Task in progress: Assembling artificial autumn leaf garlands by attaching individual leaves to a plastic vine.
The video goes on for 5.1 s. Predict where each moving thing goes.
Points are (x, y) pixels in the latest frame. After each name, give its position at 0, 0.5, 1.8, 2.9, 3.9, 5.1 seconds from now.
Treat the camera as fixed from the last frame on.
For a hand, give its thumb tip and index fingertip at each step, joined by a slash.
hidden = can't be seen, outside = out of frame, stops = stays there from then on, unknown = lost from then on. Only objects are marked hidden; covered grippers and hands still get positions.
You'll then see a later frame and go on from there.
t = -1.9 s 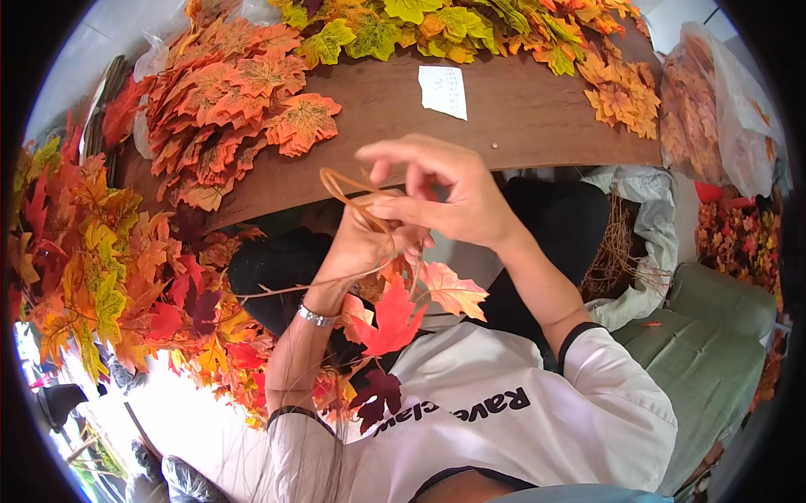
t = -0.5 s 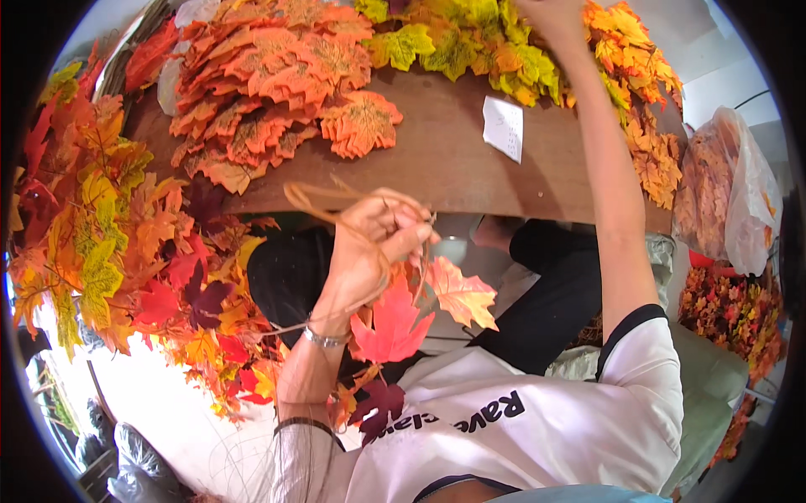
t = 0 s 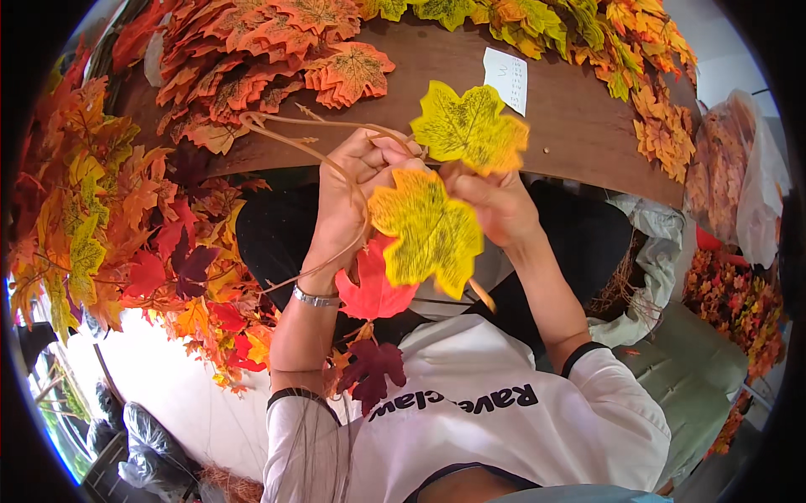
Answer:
brown plastic vine with autumn leaves: (371, 251) (384, 252) (382, 256) (385, 251) (405, 277) (414, 279)
yellow-green leaf sprig: (447, 182) (423, 141) (434, 138) (438, 140) (431, 185) (451, 180)
left hand: (415, 163)/(405, 146) (425, 169)/(418, 156) (419, 169)/(415, 148) (419, 164)/(425, 160) (414, 236)/(423, 222) (404, 200)/(399, 182)
right hand: (465, 184)/(451, 170) (449, 154)/(433, 150) (441, 161)/(436, 163) (447, 158)/(440, 151) (440, 219)/(417, 208) (440, 233)/(410, 209)

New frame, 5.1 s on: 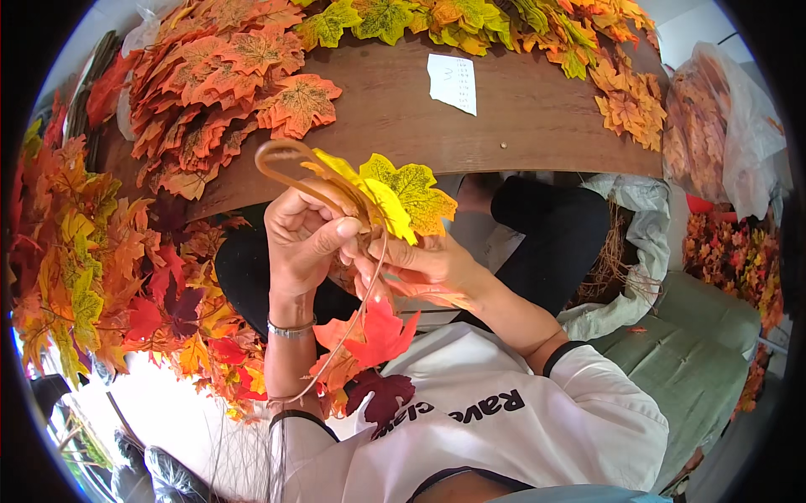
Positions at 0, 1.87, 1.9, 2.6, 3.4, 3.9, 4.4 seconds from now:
brown plastic vine with autumn leaves: (371, 296) (361, 312) (362, 313) (388, 345) (379, 289) (387, 282) (395, 259)
yellow-green leaf sprig: (393, 195) (400, 178) (398, 178) (429, 292) (385, 189) (398, 189) (397, 183)
left hand: (349, 222)/(343, 206) (376, 199)/(361, 194) (377, 197)/(363, 192) (395, 338)/(396, 322) (369, 211)/(361, 199) (387, 211)/(382, 201) (387, 206)/(382, 196)
right hand: (389, 248)/(361, 230) (393, 313)/(351, 249) (393, 334)/(344, 271) (301, 227)/(305, 215) (551, 93)/(539, 100) (588, 18)/(583, 20) outside

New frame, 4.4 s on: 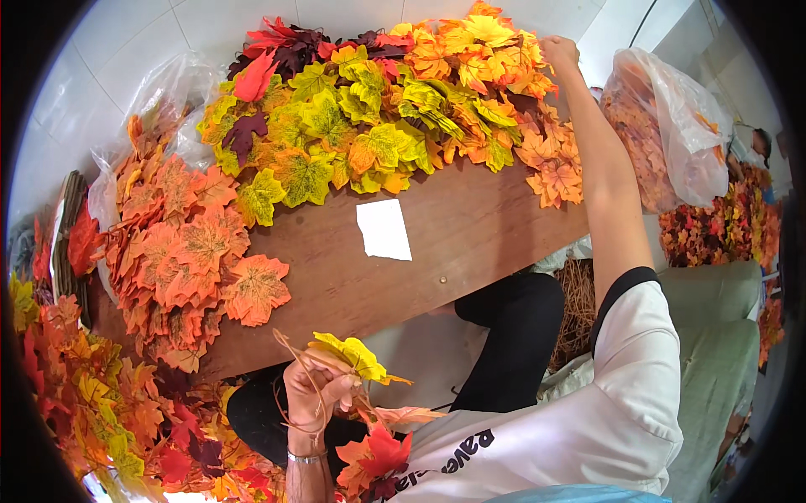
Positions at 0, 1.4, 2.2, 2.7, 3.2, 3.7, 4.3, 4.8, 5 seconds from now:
brown plastic vine with autumn leaves: (365, 417) (350, 423) (338, 438) (339, 437) (340, 437) (339, 438) (340, 438) (344, 442) (348, 437)
yellow-green leaf sprig: (353, 357) (335, 341) (336, 415) (337, 416) (338, 417) (338, 418) (339, 419) (345, 422) (337, 413)
golden leaf sprig with red tips: hidden (330, 271) (279, 306) (290, 305) (289, 308) (294, 307) (309, 311) (322, 327) (318, 318)
left hand: (349, 378)/(343, 370) (317, 351)/(312, 351) (311, 374)/(295, 364) (318, 376)/(300, 363) (315, 373)/(303, 360) (313, 375)/(302, 361) (316, 374)/(305, 361) (305, 378)/(308, 369) (311, 365)/(311, 360)
right hand: (541, 38)/(541, 40) (367, 330)/(355, 329) (324, 348)/(313, 347) (331, 349)/(319, 348) (332, 350)/(318, 351) (332, 351)/(319, 350) (332, 358)/(320, 362) (342, 370)/(328, 371) (341, 357)/(328, 363)

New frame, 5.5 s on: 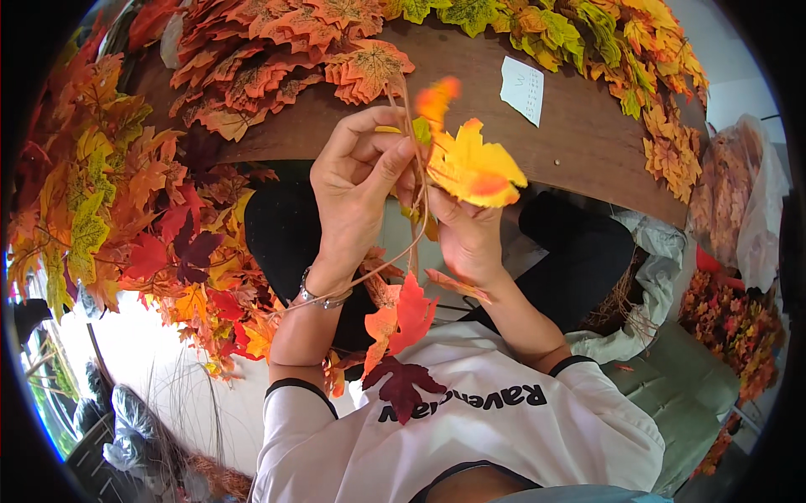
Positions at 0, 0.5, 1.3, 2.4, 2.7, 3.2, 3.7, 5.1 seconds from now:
brown plastic vine with autumn leaves: (408, 267) (412, 260) (405, 289) (391, 277) (389, 261) (391, 260) (408, 261) (404, 265)
yellow-green leaf sprig: (422, 220) (448, 227) (496, 242) (483, 237) (479, 235) (471, 248) (483, 273) (471, 278)
golden leaf sprig with red tips: (463, 153) (461, 164) (461, 283) (441, 239) (411, 223) (373, 221) (418, 259) (388, 242)
coral leaf sprig with dark veins: hidden hidden hidden (325, 15) (373, 34) (403, 115) (415, 78) (433, 134)
left hand: (407, 142)/(398, 120) (412, 148)/(415, 142) (451, 232)/(466, 229) (418, 200)/(426, 183) (371, 175)/(405, 150) (374, 175)/(383, 150) (419, 193)/(413, 171) (375, 184)/(367, 159)
right hand: (434, 194)/(443, 156) (447, 326)/(428, 313) (344, 258)/(279, 205) (362, 31)/(368, 31) (402, 5)/(412, 13) (432, 111)/(427, 111) (444, 135)/(428, 139) (442, 173)/(433, 172)

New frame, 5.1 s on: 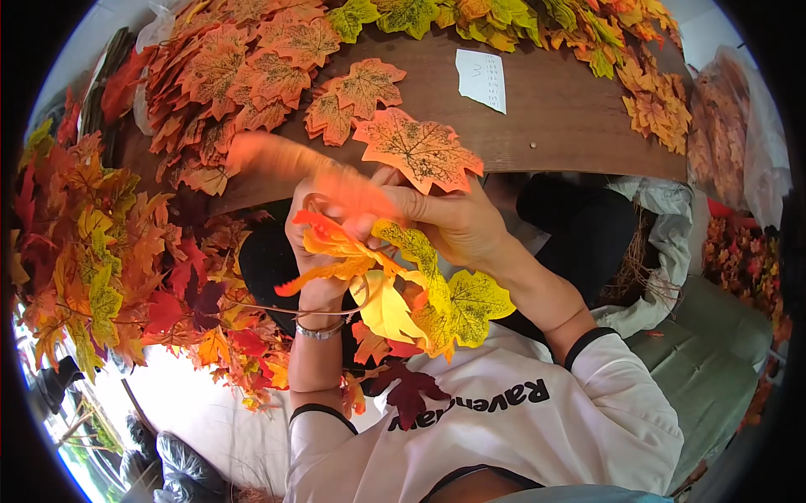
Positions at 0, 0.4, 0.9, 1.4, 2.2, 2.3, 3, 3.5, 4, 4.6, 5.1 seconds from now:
brown plastic vine with autumn leaves: (378, 289) (375, 283) (388, 292) (414, 310) (382, 276) (384, 279) (360, 316) (388, 310) (384, 302) (403, 298) (400, 296)
yellow-green leaf sprig: (447, 289) (446, 299) (488, 313) (502, 320) (504, 253) (487, 257) (484, 269) (460, 316) (474, 310) (490, 292) (488, 294)
golden leaf sprig with red tips: (359, 270) (382, 251) (421, 262) (464, 290) (426, 245) (409, 237) (437, 306) (430, 260) (435, 258) (449, 252) (434, 272)
coral leaf sprig with dark veins: (371, 161) (387, 148) (382, 175) (402, 196) (368, 163) (345, 149) (394, 221) (410, 173) (413, 166) (430, 182) (409, 203)
left hand: (340, 216)/(331, 193) (348, 189)/(345, 185) (379, 233)/(365, 212) (348, 244)/(357, 221) (317, 210)/(315, 206) (294, 200)/(301, 177) (300, 232)/(317, 197) (306, 218)/(322, 198) (317, 202)/(312, 188) (358, 244)/(356, 210) (315, 221)/(309, 203)
right hand: (387, 198)/(383, 196) (384, 197)/(383, 191) (424, 201)/(393, 188) (450, 221)/(401, 238) (397, 185)/(354, 174) (390, 172)/(347, 163) (407, 201)/(397, 190) (437, 192)/(378, 175) (443, 234)/(408, 197) (449, 195)/(421, 194) (412, 231)/(381, 187)

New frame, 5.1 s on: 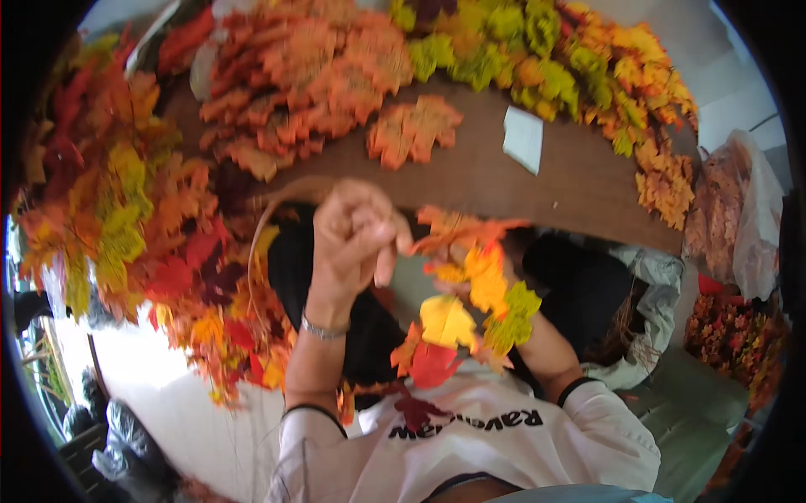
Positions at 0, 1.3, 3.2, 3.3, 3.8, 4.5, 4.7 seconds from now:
brown plastic vine with autumn leaves: (435, 308) (344, 375) (394, 256) (397, 253) (430, 254) (440, 259) (437, 260)
yellow-green leaf sprig: (511, 317) (375, 429) (397, 346) (402, 344) (424, 335) (442, 328) (442, 327)
golden leaf sprig with red tips: (469, 292) hidden (383, 252) (390, 247) (425, 246) (429, 258) (426, 260)
coral leaf sprig with dark veins: (460, 230) (374, 379) (454, 227) (461, 221) (491, 230) (490, 242) (482, 245)
purple and red leaf sprig: hidden hidden outside outside (520, 48) (519, 123) (516, 126)
left hand: (385, 225)/(382, 208) (372, 333)/(368, 327) (424, 190)/(429, 185) (429, 189)/(436, 184) (463, 198)/(469, 187) (487, 190)/(480, 164) (476, 192)/(466, 156)
right hand: (452, 256)/(428, 213) (477, 320)/(457, 315) outside outside (521, 67)/(509, 62) (517, 166)/(502, 170) (511, 173)/(491, 175)

